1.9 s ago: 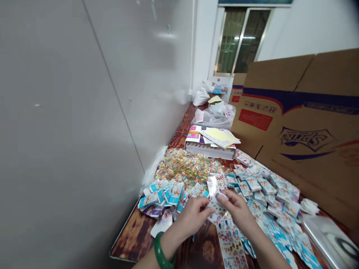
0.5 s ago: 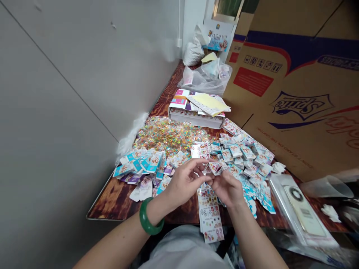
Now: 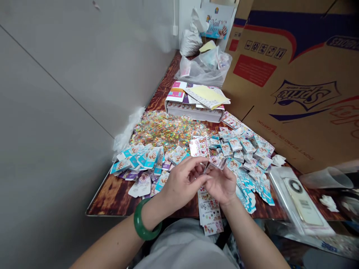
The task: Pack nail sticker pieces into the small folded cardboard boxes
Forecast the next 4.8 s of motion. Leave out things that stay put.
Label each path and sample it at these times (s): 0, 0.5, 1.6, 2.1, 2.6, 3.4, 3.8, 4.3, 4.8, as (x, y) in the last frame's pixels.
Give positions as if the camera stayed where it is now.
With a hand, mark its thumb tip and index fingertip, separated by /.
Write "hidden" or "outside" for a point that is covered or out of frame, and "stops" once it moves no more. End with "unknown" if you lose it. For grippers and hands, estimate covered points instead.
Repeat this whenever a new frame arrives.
nail sticker strip: (213, 164) (208, 164) (201, 168) (196, 166) (189, 168) (189, 169) (192, 182) (194, 172) (193, 170)
left hand: (207, 177)/(210, 162) (205, 178)/(206, 156) (200, 179)/(198, 165) (194, 179)/(189, 167) (189, 180)/(184, 168) (186, 181)/(181, 169) (186, 187)/(186, 174) (189, 174)/(192, 167) (190, 171)/(188, 171)
right hand: (223, 162)/(210, 162) (218, 162)/(204, 162) (214, 161)/(194, 168) (203, 165)/(199, 158) (200, 167)/(198, 157) (197, 170)/(196, 156) (198, 180)/(198, 168) (198, 176)/(196, 170) (197, 168)/(199, 176)

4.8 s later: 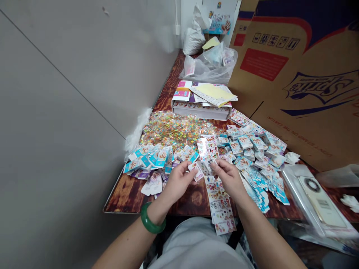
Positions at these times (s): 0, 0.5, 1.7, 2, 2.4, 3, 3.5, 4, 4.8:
nail sticker strip: (204, 168) (206, 175) (224, 165) (210, 154) (206, 158) (220, 190) (217, 172) (207, 172) hidden
small clear packet of colorful nail pieces: hidden hidden (185, 127) (205, 155) (200, 161) hidden hidden hidden hidden
left hand: (201, 169)/(199, 169) (206, 171)/(207, 172) (190, 129)/(186, 133) (206, 152)/(202, 153) (201, 160)/(198, 158) (197, 172)/(200, 170) (203, 176)/(204, 171) (195, 168)/(200, 173) (192, 169)/(195, 172)
right hand: (209, 166)/(211, 174) (205, 170)/(207, 174) (221, 164)/(220, 163) (210, 155)/(209, 155) (204, 160)/(203, 158) (219, 190)/(217, 188) (215, 173)/(214, 170) (204, 174)/(203, 172) (197, 176)/(204, 183)

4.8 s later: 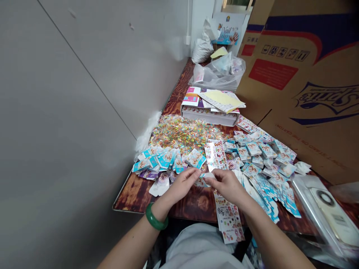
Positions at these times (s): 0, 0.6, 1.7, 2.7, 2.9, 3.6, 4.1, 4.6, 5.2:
nail sticker strip: hidden hidden (223, 193) (223, 192) (224, 194) (226, 173) (228, 176) (222, 183) (218, 194)
left hand: (202, 172)/(204, 175) (208, 174)/(206, 175) (207, 172)/(208, 170) (217, 180)/(215, 175) (220, 180)/(217, 175) (225, 166)/(222, 170) (229, 174)/(225, 177) (221, 184)/(219, 174) (217, 187)/(214, 189)
right hand: (206, 179)/(213, 187) (209, 177)/(207, 173) (211, 177)/(207, 175) (225, 170)/(223, 171) (224, 172)/(222, 174) (229, 168)/(230, 151) (246, 155)/(245, 156) (225, 180)/(224, 184) (218, 188)/(212, 189)

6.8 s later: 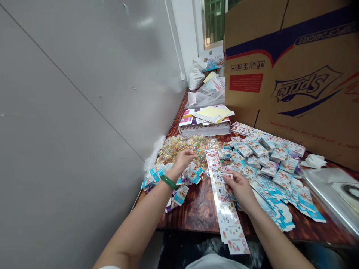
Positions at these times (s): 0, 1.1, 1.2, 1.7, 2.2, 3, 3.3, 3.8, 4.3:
nail sticker strip: (225, 176) (227, 183) (230, 182) (218, 177) (211, 186) hidden hidden hidden hidden
small blue and white cardboard box: hidden (196, 173) (196, 171) (201, 193) (199, 195) (198, 190) (196, 190) (195, 189) (198, 188)
left hand: (199, 155)/(194, 157) (192, 181)/(199, 175) (193, 180)/(197, 175) (201, 182)/(206, 177) (199, 190)/(202, 185) (194, 181)/(197, 186) (192, 181)/(195, 186) (189, 180)/(192, 186) (195, 182)/(197, 184)
right hand: (223, 175)/(223, 176) (224, 183)/(224, 181) (225, 183)/(225, 181) (215, 177)/(216, 174) (207, 187)/(210, 186) (201, 188)/(206, 194) (200, 190)/(201, 197) (199, 191)/(198, 198) (203, 187)/(205, 193)

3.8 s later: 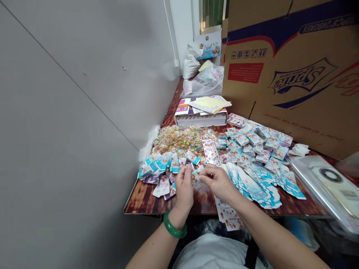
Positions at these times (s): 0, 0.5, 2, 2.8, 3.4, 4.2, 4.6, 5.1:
small blue and white cardboard box: (196, 176) (200, 174) (201, 176) (203, 178) (202, 175) (205, 177) (203, 174) (201, 175)
left hand: (190, 167)/(193, 173) (197, 169)/(198, 170) (203, 175)/(205, 169) (205, 175)/(207, 171) (203, 176)/(206, 170) (206, 180)/(210, 176) (204, 175)/(203, 174) (202, 172)/(202, 172)
right hand: (200, 177)/(200, 183) (204, 173)/(206, 179) (206, 171)/(204, 173) (207, 173)/(207, 175) (206, 174)/(203, 169) (212, 175)/(199, 173) (207, 175)/(202, 174) (203, 171)/(206, 173)

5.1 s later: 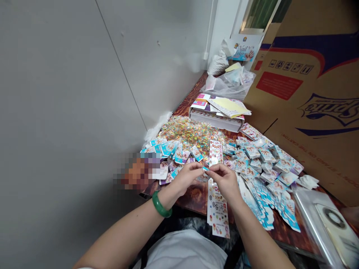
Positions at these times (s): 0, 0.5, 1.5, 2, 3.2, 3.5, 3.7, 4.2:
small blue and white cardboard box: (204, 173) (203, 176) (237, 154) hidden hidden hidden hidden hidden
nail sticker strip: (217, 193) (217, 193) (217, 193) (217, 193) (223, 180) (219, 172) (218, 175) (207, 172)
left hand: (206, 171)/(206, 171) (207, 174)/(207, 171) (209, 173)/(207, 175) (217, 171)/(212, 172) (223, 169)/(215, 153) (223, 168)/(221, 159) (216, 171)/(212, 174) (206, 174)/(206, 168)
right hand: (207, 170)/(210, 173) (210, 175)/(208, 178) (239, 148)/(237, 146) (238, 149)/(237, 143) (225, 175)/(222, 163) (231, 165)/(229, 169) (233, 155)/(231, 154) (209, 171)/(206, 173)

